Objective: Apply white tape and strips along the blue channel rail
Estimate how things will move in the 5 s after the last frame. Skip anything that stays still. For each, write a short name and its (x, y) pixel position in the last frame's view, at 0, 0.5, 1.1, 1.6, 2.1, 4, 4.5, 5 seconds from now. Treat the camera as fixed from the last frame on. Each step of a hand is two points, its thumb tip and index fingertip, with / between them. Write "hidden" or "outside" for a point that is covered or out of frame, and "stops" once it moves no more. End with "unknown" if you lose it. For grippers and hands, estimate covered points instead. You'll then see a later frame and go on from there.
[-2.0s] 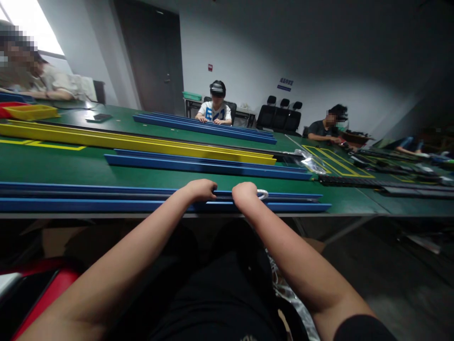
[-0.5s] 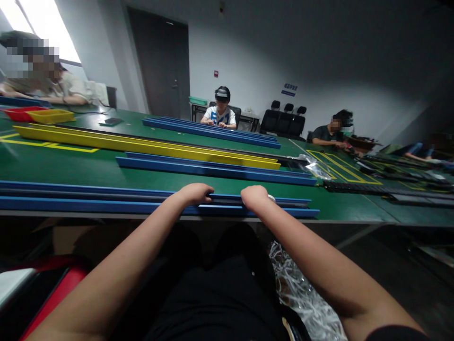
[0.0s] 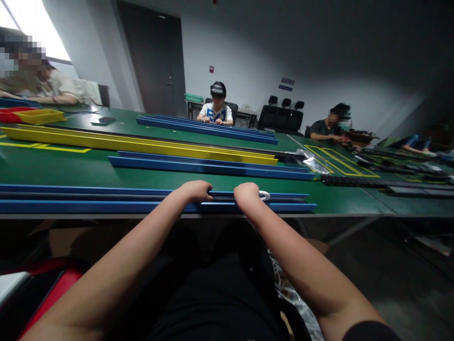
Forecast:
long blue channel rail: (160, 200) (161, 201) (150, 200) (146, 199) stops
left hand: (212, 198)/(210, 195) (229, 198)/(227, 197) (214, 199)/(209, 197) (203, 198)/(201, 196) stops
right hand: (237, 201)/(240, 197) (237, 199)/(240, 196) (226, 198)/(231, 196) (236, 198)/(242, 194) stops

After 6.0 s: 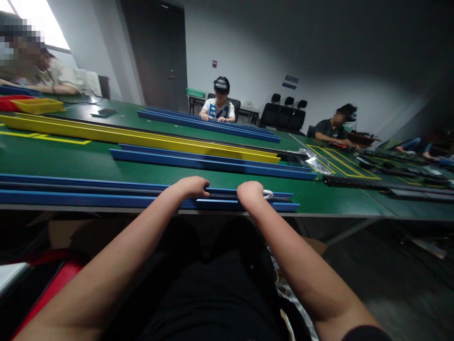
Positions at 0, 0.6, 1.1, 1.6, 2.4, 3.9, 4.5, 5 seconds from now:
long blue channel rail: (150, 194) (156, 195) (149, 198) (134, 197) (127, 196) (146, 198) (144, 196) (150, 197)
white tape roll: (266, 194) (267, 194) (264, 196) (248, 191) (265, 193) (265, 196) hidden hidden
left hand: (209, 195)/(205, 192) (232, 195)/(231, 195) (226, 197)/(224, 197) (206, 197)/(204, 197) (205, 198)/(204, 196) (225, 199)/(226, 197) stops

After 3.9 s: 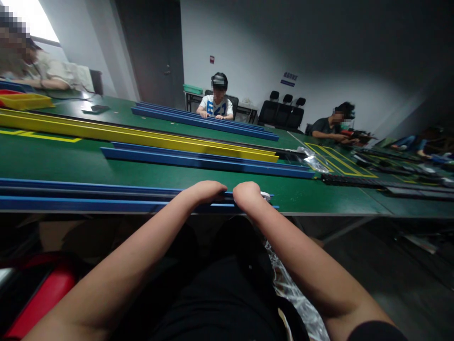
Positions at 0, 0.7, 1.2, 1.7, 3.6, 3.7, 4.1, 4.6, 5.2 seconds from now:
long blue channel rail: (140, 199) (138, 198) (144, 198) (136, 194) (132, 195) (130, 195) (126, 194) (118, 193) (117, 193)
white tape roll: (264, 196) hidden hidden (252, 190) hidden hidden (253, 201) (271, 191) (258, 190)
left hand: (223, 199)/(224, 198) (222, 199)/(221, 198) (222, 198)/(222, 197) (204, 194)/(203, 194) (225, 196)/(223, 195) (219, 195)/(217, 195) (211, 195)/(210, 193) stops

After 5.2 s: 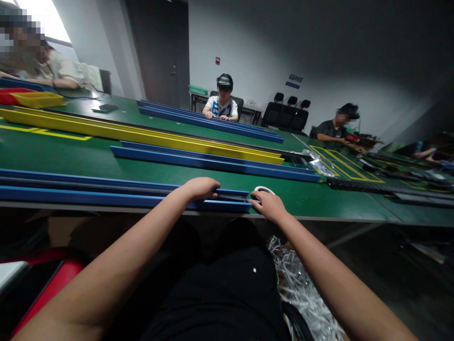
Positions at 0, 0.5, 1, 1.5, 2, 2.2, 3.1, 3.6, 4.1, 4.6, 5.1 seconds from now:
right hand: (251, 201)/(251, 195) (249, 197)/(248, 190) (248, 196)/(248, 189) (250, 195)/(249, 191) (251, 192)/(253, 189) (251, 193)/(252, 180) (250, 192)/(249, 188) stops

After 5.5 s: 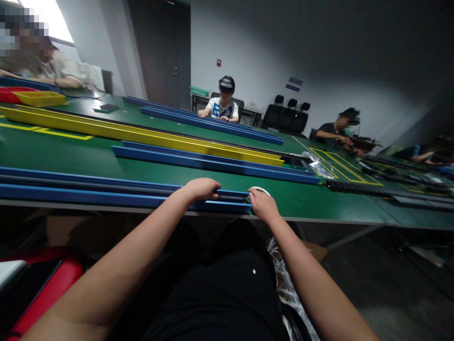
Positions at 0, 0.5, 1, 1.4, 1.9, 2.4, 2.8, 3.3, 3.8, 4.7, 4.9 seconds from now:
long blue channel rail: (126, 192) (126, 192) (126, 192) (131, 192) (136, 193) (130, 192) (125, 191) (118, 190) (117, 189) (122, 190) (122, 190)
left hand: (217, 197)/(216, 194) (217, 197)/(216, 194) (218, 197)/(216, 194) (227, 200)/(227, 196) (246, 200)/(242, 197) (219, 197)/(217, 194) (213, 196)/(211, 194) (213, 196)/(210, 191) (202, 209)/(198, 188) stops
right hand: (250, 195)/(248, 192) (248, 200)/(247, 192) (248, 199)/(248, 192) (249, 199)/(248, 192) (253, 197)/(249, 190) (254, 193)/(252, 190) (245, 189)/(241, 187) (212, 212)/(223, 193) (213, 211)/(225, 193) (218, 210)/(223, 205) (218, 210)/(223, 205)

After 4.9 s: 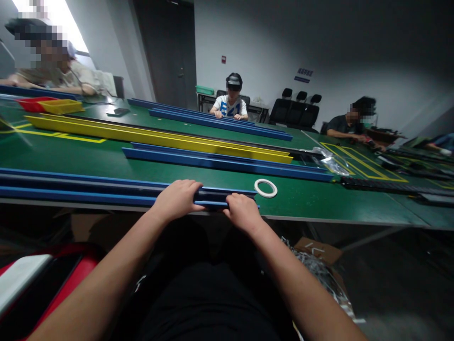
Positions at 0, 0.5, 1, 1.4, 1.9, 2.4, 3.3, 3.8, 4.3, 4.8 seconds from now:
long blue channel rail: (129, 191) (128, 191) (129, 192) (129, 191) (130, 193) (125, 192) (146, 194) (160, 193) (170, 194) (169, 195)
left hand: (205, 207)/(203, 188) (203, 207)/(203, 187) (203, 207)/(203, 188) (203, 207)/(203, 187) (206, 207)/(203, 187) (201, 198)/(200, 188) (213, 204)/(203, 188) (237, 197)/(232, 188) (221, 189)/(209, 193) (219, 209)/(222, 214)
right hand: (224, 210)/(229, 205) (225, 212)/(231, 205) (225, 212)/(230, 205) (225, 212)/(230, 205) (220, 210)/(228, 187) (221, 210)/(231, 193) (259, 213)/(262, 194) (247, 210)/(251, 188) (270, 214)/(271, 193) (239, 212)/(242, 190)

